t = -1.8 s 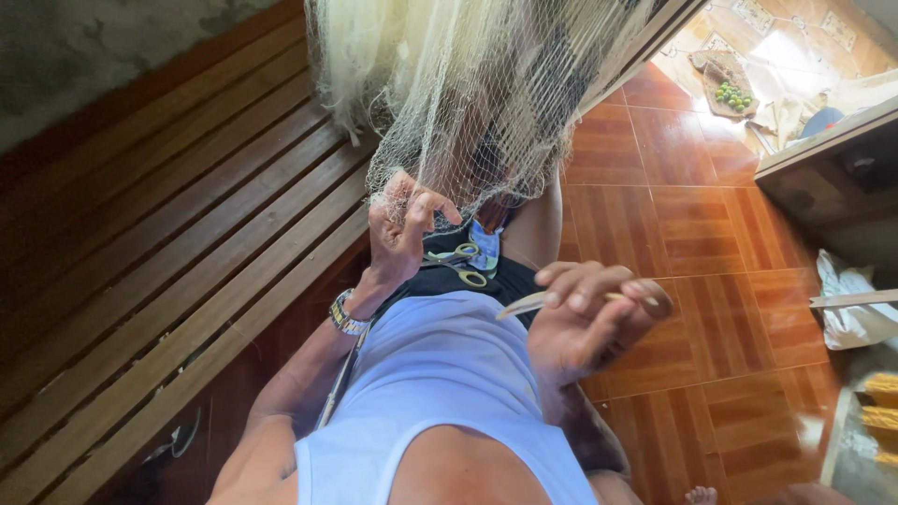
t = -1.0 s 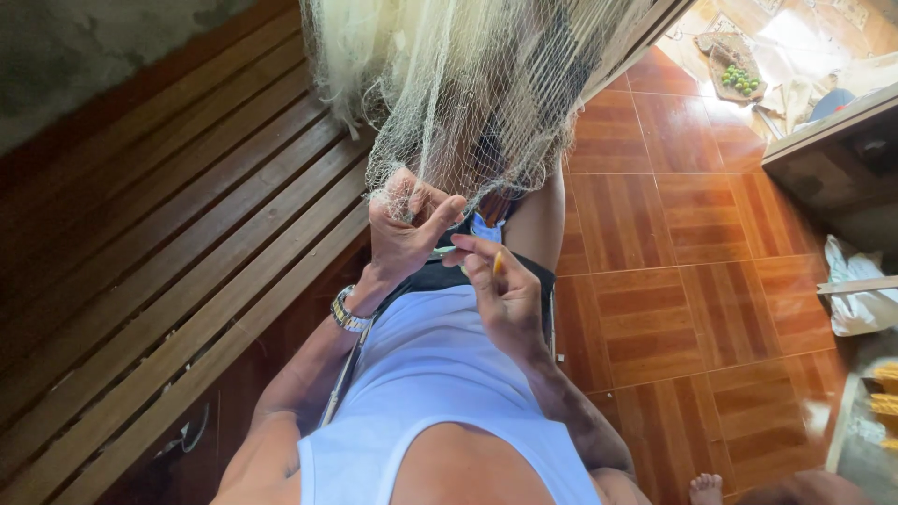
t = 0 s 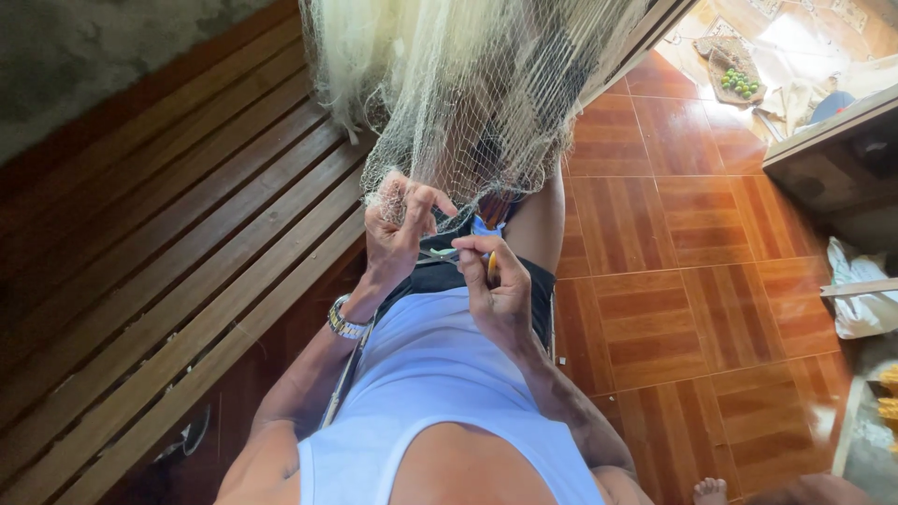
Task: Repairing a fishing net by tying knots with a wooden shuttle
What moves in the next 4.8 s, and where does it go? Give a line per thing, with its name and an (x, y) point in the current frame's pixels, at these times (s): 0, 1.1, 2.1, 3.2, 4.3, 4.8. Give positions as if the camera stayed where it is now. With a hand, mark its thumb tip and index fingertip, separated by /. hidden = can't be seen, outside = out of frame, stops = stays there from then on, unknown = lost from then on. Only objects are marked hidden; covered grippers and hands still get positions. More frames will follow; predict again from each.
white fishing net: (463, 91) (460, 97) (465, 103) stops
wooden netting shuttle: (492, 269) (507, 248) (519, 246) (515, 245) (502, 265) (504, 268)
left hand: (430, 188)/(438, 206) (425, 194)/(432, 204) (437, 202)/(440, 208) (425, 202)/(428, 207) (436, 206)/(429, 213) (437, 209)/(430, 218)
right hand: (467, 253)/(456, 244) (484, 214)/(479, 216) (499, 214)/(496, 217) (495, 211)/(490, 213) (488, 238)/(483, 221) (489, 239)/(476, 230)

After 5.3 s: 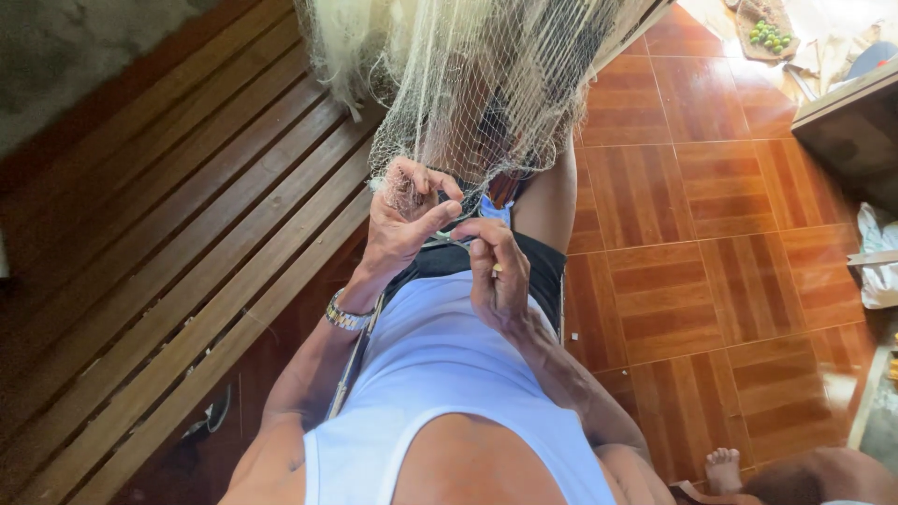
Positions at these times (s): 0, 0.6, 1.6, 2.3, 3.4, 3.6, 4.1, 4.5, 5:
white fishing net: (460, 84) (456, 94) (459, 108) (448, 132) (438, 131) (437, 128) (437, 115) (439, 124) (448, 120)
wooden netting shuttle: (497, 272) (528, 273) (547, 249) (506, 257) (497, 252) (498, 255) (521, 228) (517, 232) (497, 247)
left hand: (464, 202)/(430, 191) (459, 194)/(424, 192) (430, 196)/(394, 196) (425, 174)/(395, 177) (412, 163)/(381, 172) (411, 165)/(381, 173) (399, 164)/(368, 174) (400, 167)/(369, 177) (409, 165)/(380, 176)
right hand: (479, 239)/(460, 229) (568, 261)/(531, 235) (586, 204)/(544, 195) (508, 271)/(500, 250) (491, 253)/(492, 270) (497, 255)/(504, 277) (529, 240)/(510, 224) (523, 238)/(510, 235) (492, 251)/(500, 272)

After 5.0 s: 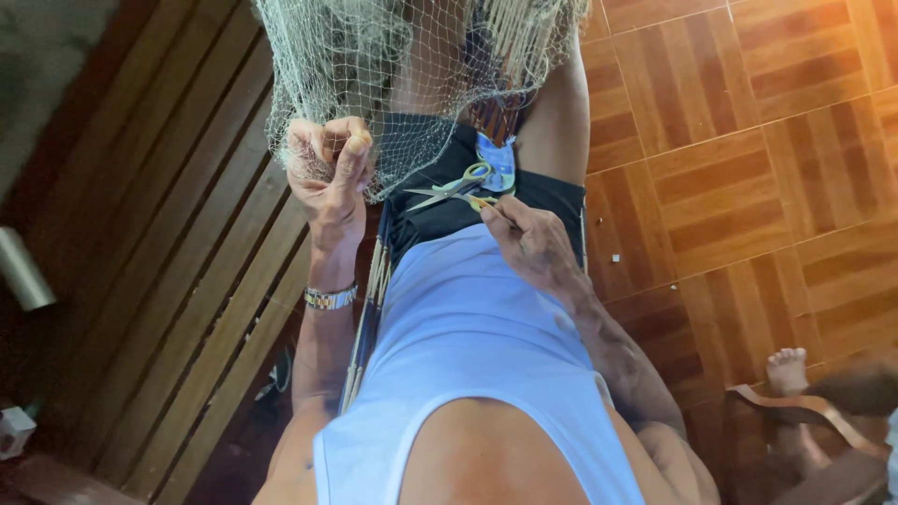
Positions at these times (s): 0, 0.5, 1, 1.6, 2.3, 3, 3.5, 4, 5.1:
white fishing net: (393, 67) (387, 51) (364, 50) (359, 30) (369, 16) (369, 12) (370, 19) (369, 19) (355, 20)
wooden netting shuttle: (490, 203) (622, 163) (668, 209) (623, 252) (644, 215) (529, 249) (540, 248) (527, 252) (490, 261)
left hand: (360, 135)/(329, 155) (366, 145)/(337, 163) (345, 153)/(340, 165) (337, 152)/(348, 161) (355, 150)/(366, 153) (360, 143)/(381, 150) (358, 144)/(371, 160) (366, 147)/(371, 156) (401, 169)/(368, 164)
right hand: (483, 210)/(498, 230) (617, 170)/(584, 178) (675, 213)/(637, 235) (610, 266)/(576, 277) (638, 238)/(600, 237) (506, 262)/(488, 267) (528, 262)/(509, 265) (515, 266)/(496, 271) (471, 276)/(465, 286)

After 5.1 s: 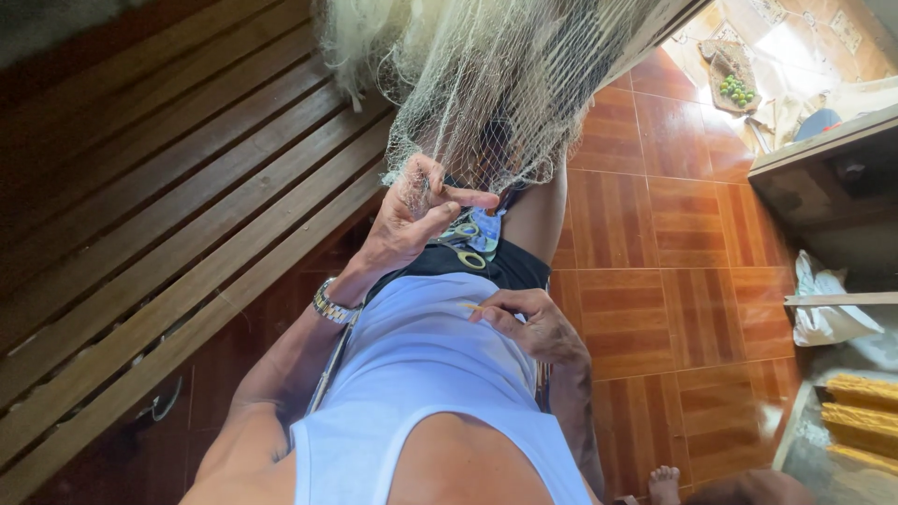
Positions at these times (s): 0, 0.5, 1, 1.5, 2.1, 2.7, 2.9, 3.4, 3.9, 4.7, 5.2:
white fishing net: (470, 87) (478, 90) (482, 90) (482, 93) (486, 106) (489, 103) (484, 105) (487, 102) (478, 100) stops
wooden netting shuttle: (484, 310) (472, 319) (470, 313) (464, 337) (466, 341) (466, 340) (466, 340) (466, 324) (583, 284) (618, 288) (631, 280)
left hand: (457, 205)/(434, 192) (474, 212)/(441, 191) (469, 200)/(439, 188) (483, 206)/(444, 188) (485, 220)/(444, 191) (483, 220)/(443, 191) (484, 218)/(443, 192) (480, 208)/(444, 192) (439, 186)/(430, 181) (434, 179)/(432, 181) (431, 175)/(434, 179)
right hand: (482, 312)/(472, 321) (469, 320)/(460, 327) (469, 315)/(462, 320) (449, 342)/(447, 333) (485, 341)/(471, 331) (478, 257)/(469, 238) (523, 254)/(519, 245) (456, 324)/(446, 314) (580, 292)/(556, 270) (627, 297)/(594, 297) (641, 286)/(609, 286)

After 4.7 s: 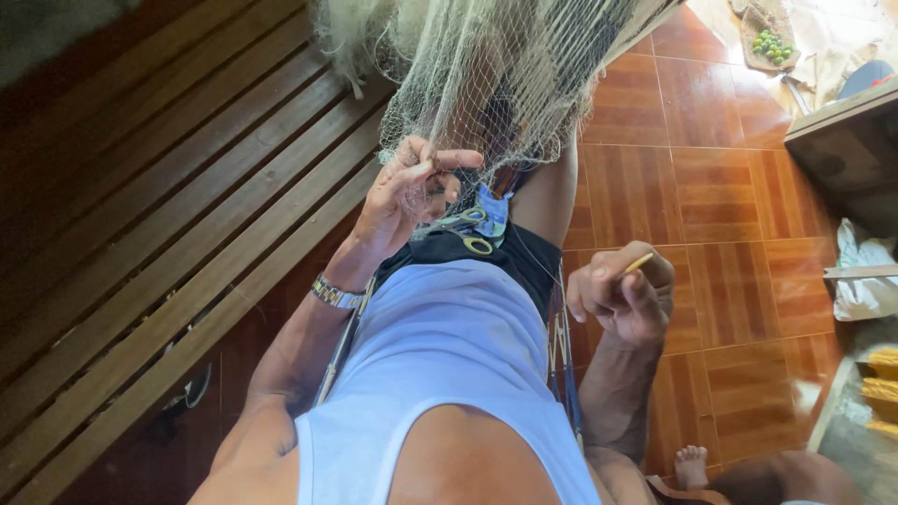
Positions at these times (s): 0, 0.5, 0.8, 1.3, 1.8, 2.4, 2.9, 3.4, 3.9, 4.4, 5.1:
white fishing net: (470, 77) (467, 78) (473, 77) (478, 77) (479, 78) (473, 80) (475, 73) (476, 73) (475, 72) (475, 66) (481, 60)
wooden netting shuttle: (627, 269) (643, 260) (645, 257) (639, 260) (521, 285) (467, 314) (533, 219) (503, 186) (499, 186) (488, 177) (515, 175)
left hand: (429, 163)/(428, 165) (427, 159)/(431, 163) (429, 159)/(435, 158) (440, 168)/(442, 168) (440, 170)/(440, 173) (485, 198)/(446, 178) (470, 183)/(447, 185) (473, 181)/(451, 187) (468, 186)/(452, 189) (467, 187)/(452, 192) (480, 194)/(459, 194)
right hand: (635, 278)/(599, 280) (651, 266)/(617, 268) (651, 266)/(617, 265) (645, 269)/(614, 266) (521, 289)/(499, 283) (460, 315)/(442, 316) (538, 233)/(526, 222) (518, 198)/(502, 186) (517, 195)/(507, 184) (500, 192)/(484, 157) (518, 180)/(505, 163)

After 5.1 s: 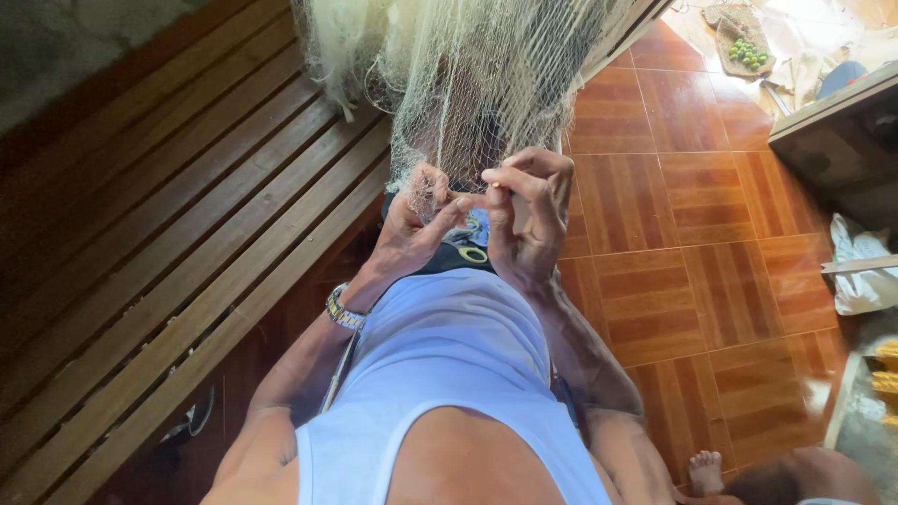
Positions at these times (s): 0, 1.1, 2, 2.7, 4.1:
wooden netting shuttle: (497, 185) (480, 285) (464, 261) (470, 247) (494, 248)
left hand: (467, 206)/(447, 206) (429, 209)/(446, 213) (472, 216)/(458, 209) (466, 213)/(451, 207) (422, 195)/(445, 202)
right hand: (498, 189)/(486, 174) (527, 251)/(516, 239) (475, 222)/(502, 211) (491, 210)/(518, 196) (543, 254)/(529, 241)

